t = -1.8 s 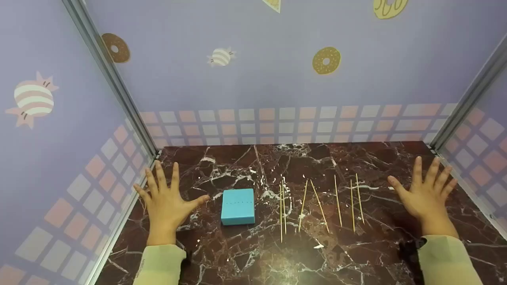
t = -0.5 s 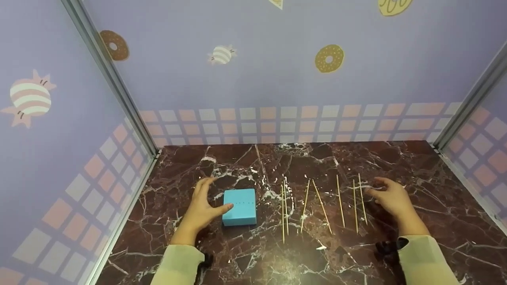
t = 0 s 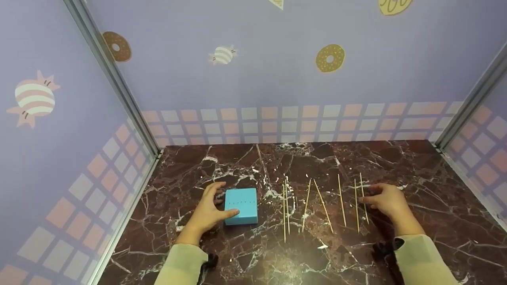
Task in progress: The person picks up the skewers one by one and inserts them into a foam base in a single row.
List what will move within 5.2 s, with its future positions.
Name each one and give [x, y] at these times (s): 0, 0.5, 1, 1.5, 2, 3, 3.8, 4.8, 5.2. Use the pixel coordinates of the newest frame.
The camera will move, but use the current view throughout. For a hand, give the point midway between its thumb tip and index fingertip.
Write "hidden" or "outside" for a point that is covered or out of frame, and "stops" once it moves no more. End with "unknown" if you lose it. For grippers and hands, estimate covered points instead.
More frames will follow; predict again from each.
thin wooden skewer: [364, 199] [364, 198] [365, 198] [364, 198] [368, 189] [341, 170] [299, 165] [251, 171] [239, 173]
right hand: [362, 190] [360, 193] [360, 196] [363, 196] [365, 187] [336, 170] [296, 169] [247, 175] [235, 177]

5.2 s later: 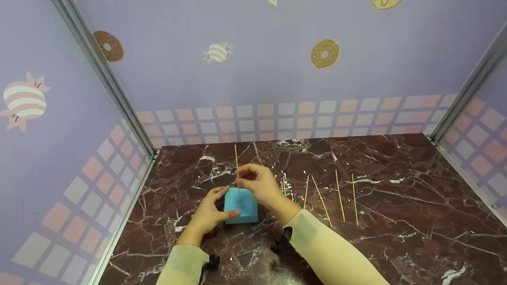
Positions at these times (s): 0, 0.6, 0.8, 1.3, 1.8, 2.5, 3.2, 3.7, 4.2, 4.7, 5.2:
thin wooden skewer: [237, 171] [227, 175] [226, 176] [226, 177] stops
right hand: [233, 175] [224, 181] [222, 182] [222, 183] [222, 185] [221, 187] [230, 184] [259, 181] [308, 173] [346, 155] [351, 170]

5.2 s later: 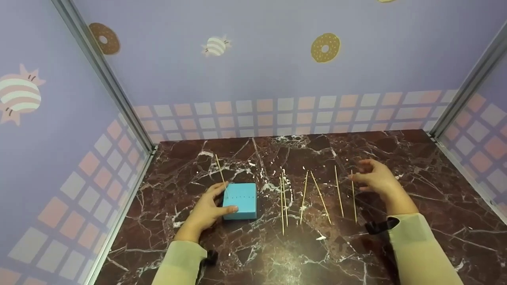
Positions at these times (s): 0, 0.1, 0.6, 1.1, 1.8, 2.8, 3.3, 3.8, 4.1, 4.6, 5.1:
thin wooden skewer: [353, 196] [353, 196] [354, 196] [355, 195] [355, 195] [351, 181] [349, 178] [345, 173] [343, 170] [331, 167] [313, 165]
right hand: [351, 166] [351, 168] [349, 183] [349, 184] [351, 186] [345, 171] [341, 169] [337, 166] [336, 164] [325, 163] [308, 161]

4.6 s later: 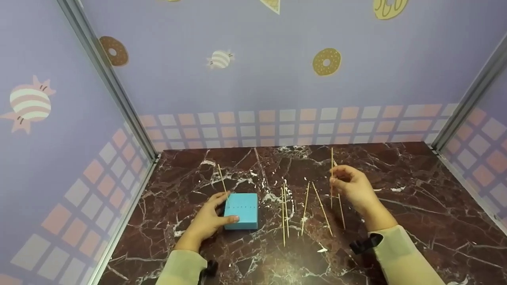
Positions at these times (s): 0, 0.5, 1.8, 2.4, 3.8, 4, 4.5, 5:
thin wooden skewer: [332, 178] [314, 176] [265, 172] [247, 174] [231, 179] [231, 180] [228, 182] [228, 185]
right hand: [326, 174] [309, 172] [260, 169] [243, 172] [226, 179] [226, 179] [225, 183] [224, 185]

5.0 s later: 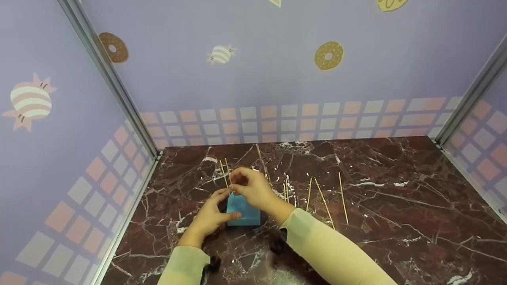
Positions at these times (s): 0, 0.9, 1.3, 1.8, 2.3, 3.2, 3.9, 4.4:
right hand: [226, 181] [228, 184] [228, 185] [229, 184] [253, 180] [314, 158] [336, 163] [338, 182]

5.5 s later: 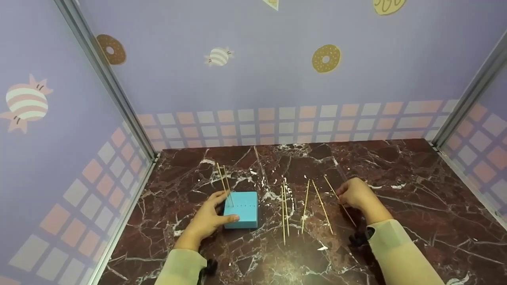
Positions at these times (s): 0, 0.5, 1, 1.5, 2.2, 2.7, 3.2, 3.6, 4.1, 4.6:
thin wooden skewer: [340, 200] [339, 198] [338, 188] [334, 179] [329, 174] [327, 171] [318, 168] [303, 165] [283, 165] [266, 164]
right hand: [335, 196] [335, 193] [332, 182] [328, 174] [322, 172] [320, 169] [313, 167] [297, 165] [278, 167] [261, 166]

